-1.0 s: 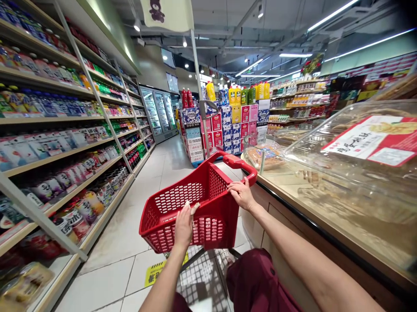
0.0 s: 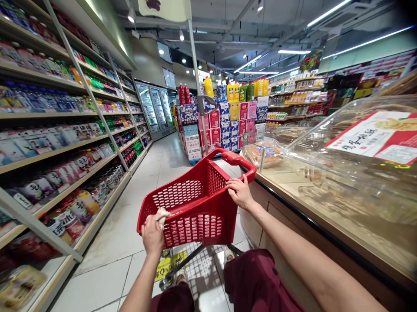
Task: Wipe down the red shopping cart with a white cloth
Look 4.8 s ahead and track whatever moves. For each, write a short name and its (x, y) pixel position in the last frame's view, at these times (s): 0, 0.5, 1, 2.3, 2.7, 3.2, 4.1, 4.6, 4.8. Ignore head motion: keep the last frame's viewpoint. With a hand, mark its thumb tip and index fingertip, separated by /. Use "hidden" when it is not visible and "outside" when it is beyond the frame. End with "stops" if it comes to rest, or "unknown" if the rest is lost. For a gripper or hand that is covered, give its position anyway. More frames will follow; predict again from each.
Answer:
red shopping cart: (194, 201) (191, 207) (186, 205) (188, 205) (187, 204) (189, 207) (195, 209) (196, 207) (193, 209)
white cloth: (162, 215) (181, 203) (235, 159) (240, 175) (241, 177) (219, 210) (173, 229) (151, 229) (178, 242)
left hand: (167, 218)/(171, 212) (179, 208)/(179, 201) (197, 206)/(195, 197) (191, 220)/(188, 206) (190, 220)/(188, 206) (178, 228)/(178, 212) (137, 252)/(141, 232) (137, 256)/(142, 232) (143, 252)/(148, 230)
right hand: (230, 189)/(225, 193) (216, 209)/(209, 198) (239, 175)/(231, 168) (238, 191)/(232, 187) (239, 197)/(233, 194) (223, 212)/(216, 211) (172, 238)/(166, 236) (158, 245)/(155, 239) (176, 241)/(171, 238)

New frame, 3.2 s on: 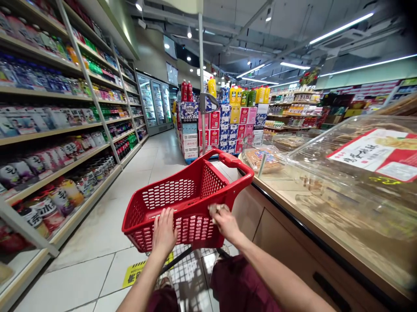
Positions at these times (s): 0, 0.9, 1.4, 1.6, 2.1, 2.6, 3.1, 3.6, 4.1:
white cloth: (216, 211) (165, 228) (141, 226) (170, 242) (185, 212) (201, 207) (215, 210) (211, 189) (240, 169)
left hand: (172, 227)/(172, 210) (124, 251)/(130, 229) (123, 255)/(131, 229) (130, 251)/(137, 228) (159, 237)/(165, 216) (172, 230)/(178, 210) (178, 226)/(181, 207) (183, 228)/(187, 204) (186, 227)/(187, 204)
right hand: (220, 214)/(212, 211) (163, 237)/(157, 235) (148, 244)/(145, 238) (168, 241)/(163, 238) (189, 226)/(185, 221) (208, 216)/(204, 214) (222, 212)/(215, 208) (223, 190)/(215, 188) (235, 185)/(228, 178)

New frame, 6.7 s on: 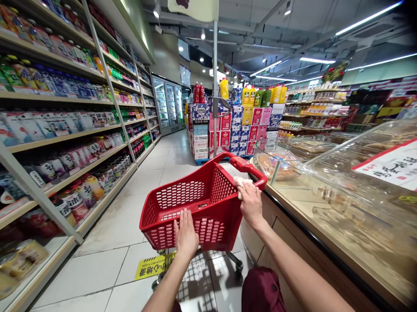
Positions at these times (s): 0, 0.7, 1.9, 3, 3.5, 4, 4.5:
white cloth: (241, 183) (214, 195) (187, 208) (146, 223) (175, 216) (156, 220) (164, 219)
left hand: (192, 234)/(189, 212) (185, 237)/(182, 216) (194, 219)/(195, 207) (151, 232)/(154, 217) (162, 232)/(171, 216) (158, 233)/(162, 215) (164, 231)/(168, 214)
right hand: (237, 200)/(229, 191) (220, 208)/(211, 199) (207, 222)/(197, 206) (214, 216)/(206, 208) stops

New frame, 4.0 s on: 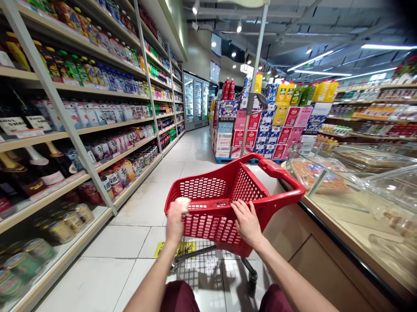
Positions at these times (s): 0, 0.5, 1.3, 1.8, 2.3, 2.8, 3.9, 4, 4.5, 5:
white cloth: (182, 205) (188, 206) (207, 204) (201, 203) (179, 205) (209, 204) (213, 201) (215, 201) (236, 196) (247, 191)
left hand: (182, 217)/(187, 202) (188, 217)/(193, 203) (197, 216)/(204, 203) (193, 214)/(200, 202) (189, 213)/(193, 198) (203, 214)/(210, 201) (205, 219)/(205, 201) (203, 216)/(203, 202) (202, 207)/(200, 211) (199, 207)/(196, 210)
right hand: (238, 216)/(231, 204) (238, 216)/(231, 204) (238, 215)/(231, 203) (247, 213)/(239, 201) (249, 212)/(242, 200) (243, 216)/(235, 203) (208, 207)/(207, 203) (218, 205)/(216, 205) (243, 202)/(238, 200) (256, 194)/(251, 191)

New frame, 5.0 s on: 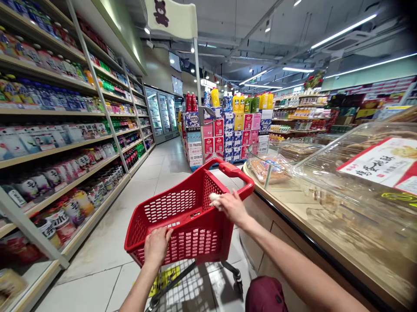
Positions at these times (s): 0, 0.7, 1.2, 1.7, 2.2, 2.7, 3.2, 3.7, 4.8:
red shopping cart: (187, 215) (194, 211) (196, 207) (195, 208) (194, 207) (196, 208) (194, 205) (193, 208) (192, 209)
white cloth: (215, 200) (209, 206) (195, 216) (206, 206) (192, 225) (198, 241) (207, 214) (215, 213) (238, 182)
left hand: (171, 229)/(169, 233) (184, 238)/(186, 234) (180, 243)/(185, 245) (175, 238)/(181, 247) (171, 235)/(178, 246) (182, 233)/(184, 232) (185, 231)/(183, 228) (189, 231)/(187, 223) (187, 232)/(185, 224)
right hand: (223, 201)/(219, 199) (215, 207)/(212, 206) (199, 221)/(198, 220) (199, 218)/(196, 217) (198, 238)/(192, 233) (204, 240)/(199, 241) (213, 223)/(209, 218) (219, 214)/(216, 214) (241, 189)/(236, 187)

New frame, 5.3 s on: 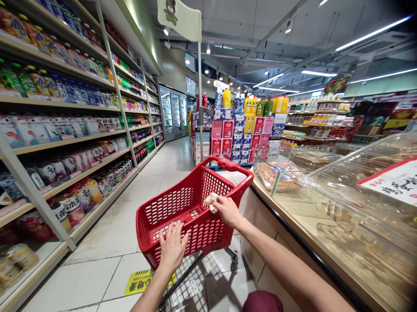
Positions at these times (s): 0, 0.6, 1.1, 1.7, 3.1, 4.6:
red shopping cart: (192, 212) (191, 214) (192, 213) (196, 210) (203, 206) (203, 212)
white cloth: (211, 201) (223, 191) (199, 216) (212, 204) (200, 227) (218, 241)
left hand: (186, 234)/(184, 224) (186, 241)/(184, 225) (185, 243)/(183, 226) (184, 247)/(181, 228) (179, 258)/(178, 241) (185, 251)/(185, 240)
right hand: (222, 201)/(219, 202) (226, 199)/(221, 195) (211, 210)/(204, 208) (215, 211)/(209, 204) (207, 227)/(198, 219) (225, 247)/(216, 237)

